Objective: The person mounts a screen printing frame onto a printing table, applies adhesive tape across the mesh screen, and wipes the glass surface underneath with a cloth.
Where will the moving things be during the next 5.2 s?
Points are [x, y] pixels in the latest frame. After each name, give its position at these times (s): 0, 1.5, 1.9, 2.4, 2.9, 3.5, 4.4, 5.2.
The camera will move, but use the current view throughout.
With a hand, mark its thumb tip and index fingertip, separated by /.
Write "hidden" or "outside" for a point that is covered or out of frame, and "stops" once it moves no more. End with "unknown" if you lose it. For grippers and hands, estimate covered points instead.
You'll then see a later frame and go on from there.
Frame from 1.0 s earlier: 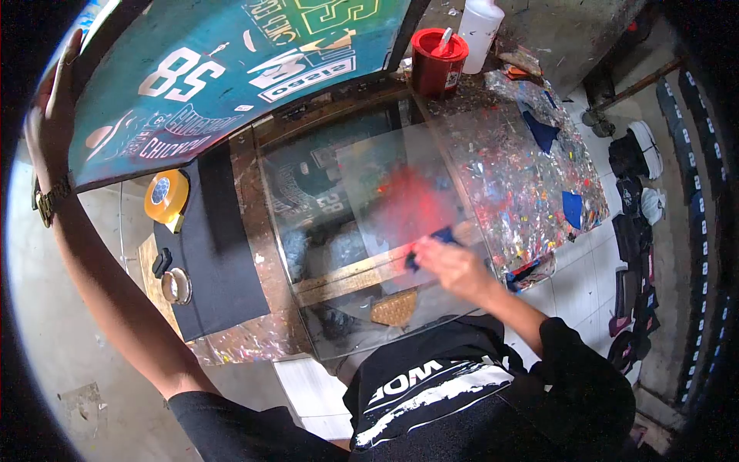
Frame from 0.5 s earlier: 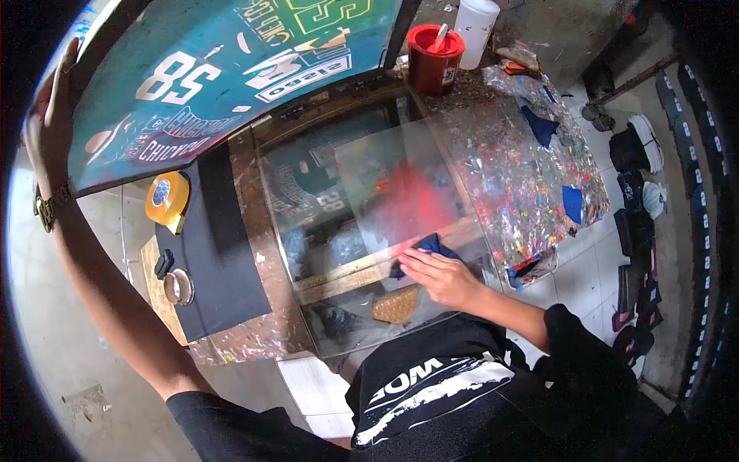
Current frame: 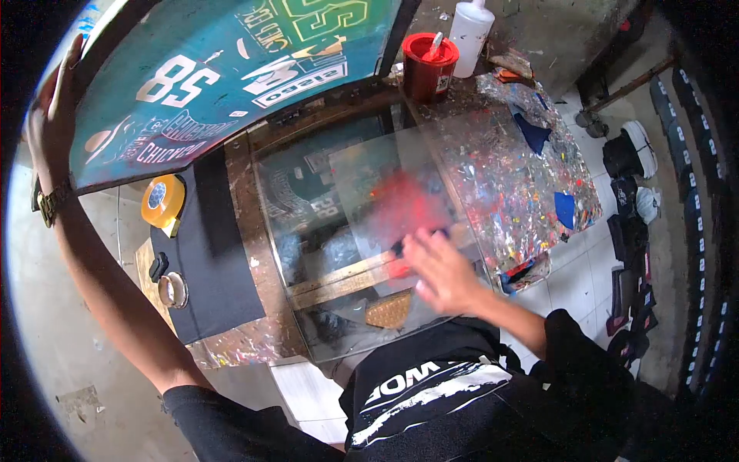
wooden screen printing frame with teal mesh: [229, 83] [232, 73] [232, 73] [230, 75] [233, 79] [227, 82] [225, 83] [328, 213]
dark blue wiping cloth: [420, 240] [420, 223] [399, 202] [374, 218] [403, 180] [470, 233] [371, 157] [565, 94]
right hand: [424, 291]/[412, 253] [424, 212]/[409, 205] [406, 206]/[404, 193] [381, 228]/[359, 219] [400, 240]/[382, 227] [462, 262]/[447, 243] [360, 201]/[359, 167] [565, 97]/[563, 86]

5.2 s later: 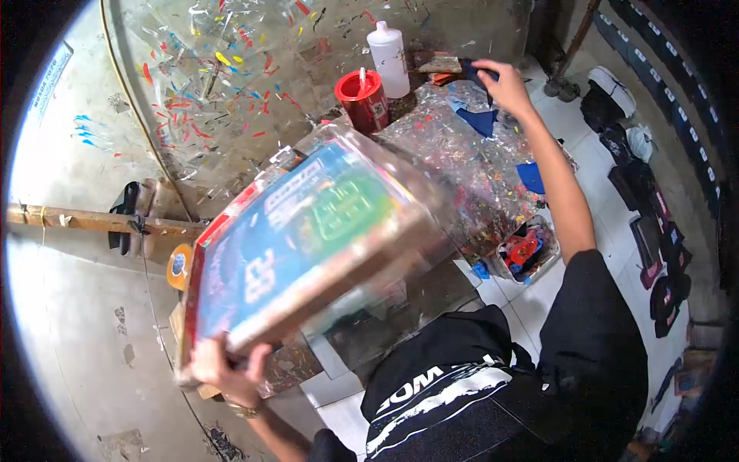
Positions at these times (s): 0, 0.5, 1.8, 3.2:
wooden screen printing frame with teal mesh: [298, 243] [318, 260] [279, 368] hidden
dark blue wiping cloth: [477, 72] [448, 92] hidden hidden
small orange ink tub: hidden hidden [281, 355] [306, 331]
left hand: [271, 342]/[222, 337] [346, 352]/[321, 350] [376, 442]/[367, 452] [361, 396]/[362, 396]
right hand: [479, 74]/[474, 65] [449, 167]/[448, 145] [319, 403]/[316, 397] [305, 350]/[292, 331]

